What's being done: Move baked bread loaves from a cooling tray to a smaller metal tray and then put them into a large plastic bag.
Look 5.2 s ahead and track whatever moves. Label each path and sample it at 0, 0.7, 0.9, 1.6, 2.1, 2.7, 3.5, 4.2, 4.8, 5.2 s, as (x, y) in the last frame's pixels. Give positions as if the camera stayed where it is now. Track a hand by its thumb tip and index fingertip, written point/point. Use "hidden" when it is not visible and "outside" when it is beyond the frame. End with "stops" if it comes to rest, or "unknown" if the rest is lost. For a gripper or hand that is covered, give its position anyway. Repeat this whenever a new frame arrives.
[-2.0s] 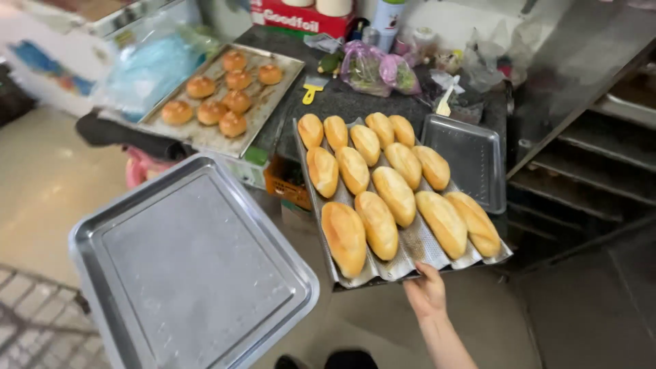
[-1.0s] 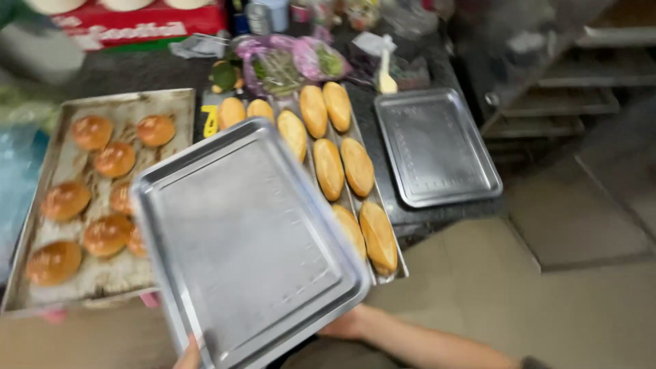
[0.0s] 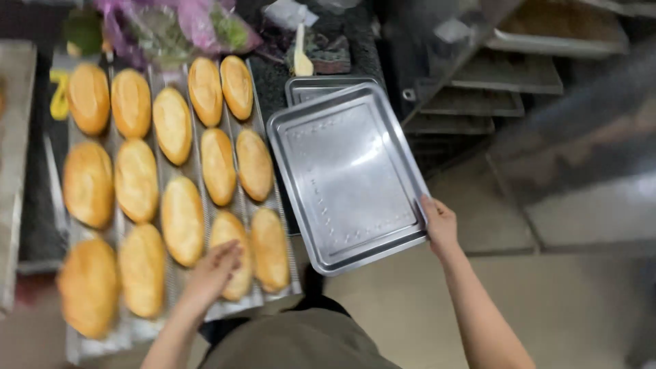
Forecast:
small steel tray: (348, 177) (345, 149) (353, 151) (327, 176) stops
oval bread loaf: (270, 249) (270, 249) (270, 249) (284, 241) (306, 230) (267, 175) (258, 175) (265, 158) stops
oval bread loaf: (231, 256) (231, 256) (231, 256) (242, 274) (236, 274) (235, 246) (293, 152) (287, 155) (299, 142) (293, 146)
oval bread loaf: (254, 164) (254, 164) (254, 164) (254, 164) (254, 164) (254, 164) (254, 164) (254, 164) (254, 164) (221, 174)
left hand: (236, 251)/(240, 242) (273, 243)/(225, 228) (260, 244)/(211, 235) (265, 264)/(220, 241) (241, 260)/(222, 246) (220, 245)/(211, 234) (282, 200)/(258, 173) (230, 209)/(199, 190) (205, 196)/(167, 179) (248, 197)/(212, 177)
right hand: (426, 197)/(417, 201) (405, 142)/(410, 145) (414, 151)/(422, 138) (274, 265)/(299, 221) (308, 235)/(317, 208) (270, 204)/(271, 165) (306, 162)/(302, 153) (299, 168)/(304, 142) (309, 167)/(320, 138) (308, 178)/(307, 144)

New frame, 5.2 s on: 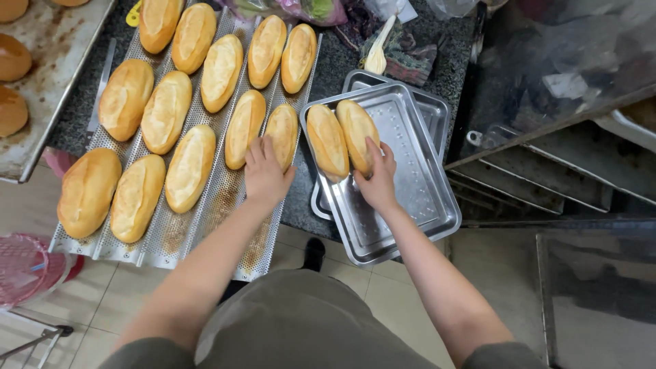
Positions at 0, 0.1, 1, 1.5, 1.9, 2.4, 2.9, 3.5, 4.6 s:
oval bread loaf: (281, 136) (284, 136) (398, 147) (386, 119) (383, 116) (383, 113) (399, 120) stops
oval bread loaf: (190, 168) (190, 168) (190, 168) (190, 168) (190, 168) (183, 146) (416, 108) (421, 125) (397, 99)
left hand: (292, 167)/(267, 135) (291, 171)/(266, 137) (369, 177)/(371, 142) (341, 172)/(347, 148) (234, 150)/(208, 122) (207, 173)/(161, 144) (383, 150)/(370, 96) (385, 137)/(397, 109) (360, 141)/(341, 103)
right hand: (356, 173)/(370, 139) (357, 174)/(369, 139) (391, 151)/(381, 148) (376, 124)/(391, 108) (381, 125)/(400, 107) (384, 134)/(405, 110) (414, 128)/(398, 126) (414, 128)/(399, 128) (383, 96)/(394, 72)

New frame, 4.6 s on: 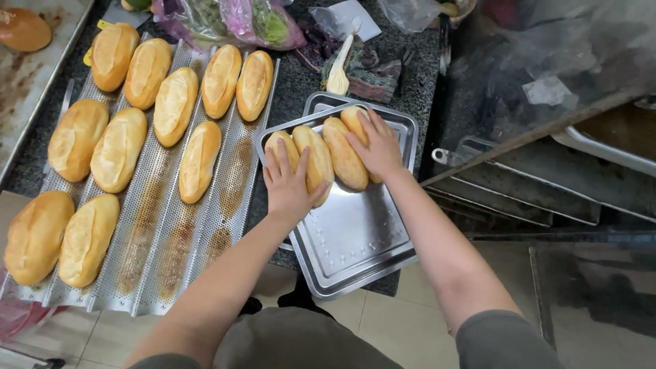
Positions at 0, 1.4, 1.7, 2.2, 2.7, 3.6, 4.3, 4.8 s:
oval bread loaf: (364, 138) (398, 146) stops
oval bread loaf: (38, 237) (75, 255) (87, 244) (99, 233) (270, 214) (347, 245) (378, 240) (378, 240)
oval bread loaf: (88, 240) (129, 250) (133, 251) (140, 246) (305, 225) (376, 232) (407, 228) (407, 228)
oval bread loaf: (200, 161) (200, 161) (200, 161) (200, 161) (200, 161) (200, 161) (221, 169) (229, 217)
left hand: (327, 184)/(306, 147) (154, 267)/(90, 243) (142, 270)/(108, 238) (144, 269)/(119, 240) (296, 275)/(281, 228) (359, 276)/(359, 231) (242, 192)/(198, 169) (232, 229)/(216, 200)
right hand: (349, 135)/(360, 110) (246, 261)/(241, 259) (234, 261)/(230, 261) (252, 270)/(247, 270) (283, 256)/(324, 214) (385, 227)/(385, 211) (399, 220)/(406, 206) (245, 249)/(240, 208)

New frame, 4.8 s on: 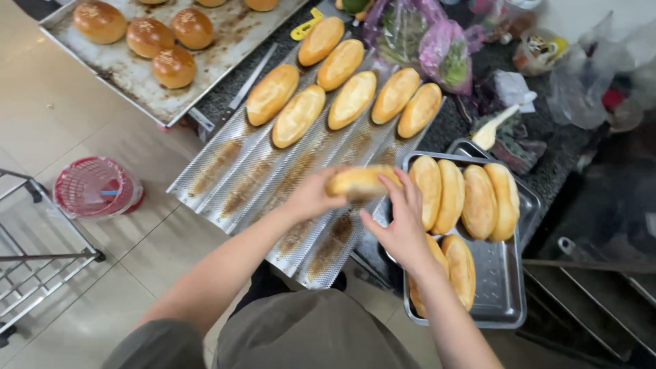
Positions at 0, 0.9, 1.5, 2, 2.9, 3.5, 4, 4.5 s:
oval bread loaf: (363, 181) (402, 233) (554, 276) (542, 289) (565, 287) (588, 284) stops
oval bread loaf: (298, 116) (319, 112) (324, 112) (378, 144) (521, 283) (558, 281) (531, 283) (603, 298)
oval bread loaf: (272, 94) (290, 90) (295, 94) (344, 165) (484, 239) (449, 232) (445, 239) (472, 256)
left hand: (344, 194)/(341, 164) (321, 142)/(302, 101) (328, 138)/(309, 104) (380, 174)/(369, 152) (488, 317)/(489, 260) (458, 267)/(451, 236) (441, 262)/(443, 240) (447, 275)/(463, 260)
right hand: (366, 213)/(382, 178) (403, 252)/(422, 229) (544, 283)/(564, 279) (526, 301)/(552, 292) (521, 293)/(540, 279) (547, 285)/(553, 272) (519, 282)/(525, 270) (529, 277)/(558, 259)

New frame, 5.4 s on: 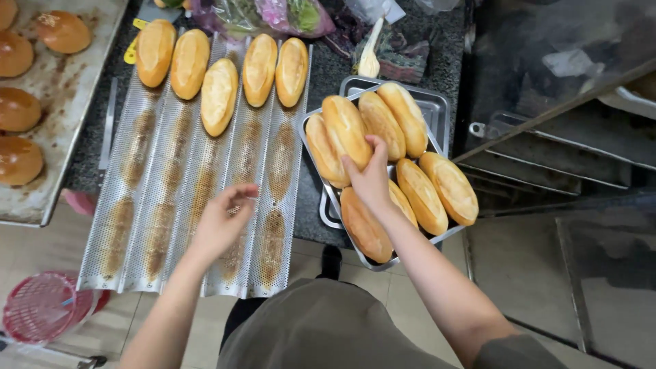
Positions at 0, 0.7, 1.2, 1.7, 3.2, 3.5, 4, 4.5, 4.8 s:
oval bread loaf: (346, 132) (322, 141) stops
oval bread loaf: (218, 96) (232, 93) (313, 147) (383, 159) (320, 90) stops
oval bread loaf: (291, 72) (291, 72) (291, 72) (291, 72) (291, 72) (250, 50) (255, 65) (257, 126) (259, 149)
oval bread loaf: (259, 70) (259, 70) (259, 70) (259, 70) (259, 70) (218, 49) (227, 58) (230, 121) (236, 156)
left hand: (251, 206)/(256, 188) (249, 120)/(212, 94) (298, 185)/(287, 134) (322, 191)/(306, 150) (278, 94)/(243, 64) (281, 97)/(246, 64) (277, 102)/(243, 80) (283, 197)/(255, 154) (288, 232)/(254, 184)
right hand: (345, 160)/(370, 139) (365, 223)/(393, 201) (366, 207)/(388, 177) (385, 199)/(414, 166) (393, 191)/(390, 171) (394, 194)/(390, 181) (394, 207)/(399, 190) (286, 194)/(311, 147) (265, 211)/(305, 144)

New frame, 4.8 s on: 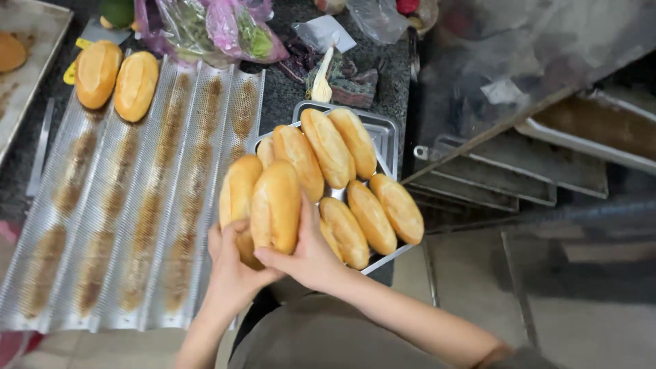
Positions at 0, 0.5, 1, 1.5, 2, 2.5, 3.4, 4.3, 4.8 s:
oval bread loaf: (276, 208) (359, 131) (328, 126) (320, 162) stops
oval bread loaf: (240, 203) (268, 234) (285, 242) (298, 246) (294, 231) (308, 225) (387, 229) stops
oval bread loaf: (135, 86) (135, 86) (135, 86) (135, 86) (135, 86) (135, 86) (154, 100) (171, 100) (182, 94)
oval bread loaf: (96, 75) (96, 75) (96, 75) (96, 75) (96, 75) (96, 75) (114, 88) (134, 85) (142, 82)
left hand: (282, 271)/(247, 221) (286, 259)/(270, 234) (305, 264)/(289, 240) (316, 267)/(305, 242) (308, 280)/(294, 250) (268, 258)/(267, 239) (168, 128)/(129, 103) (187, 118)/(158, 86) (194, 116)/(157, 93)
right hand: (260, 252)/(301, 183) (360, 138)/(358, 125) (328, 125)/(330, 117) (326, 221)/(330, 204) (303, 237)/(309, 204) (323, 231)/(323, 206) (384, 249)/(394, 233) (392, 264)/(397, 254) (385, 261)/(388, 251)

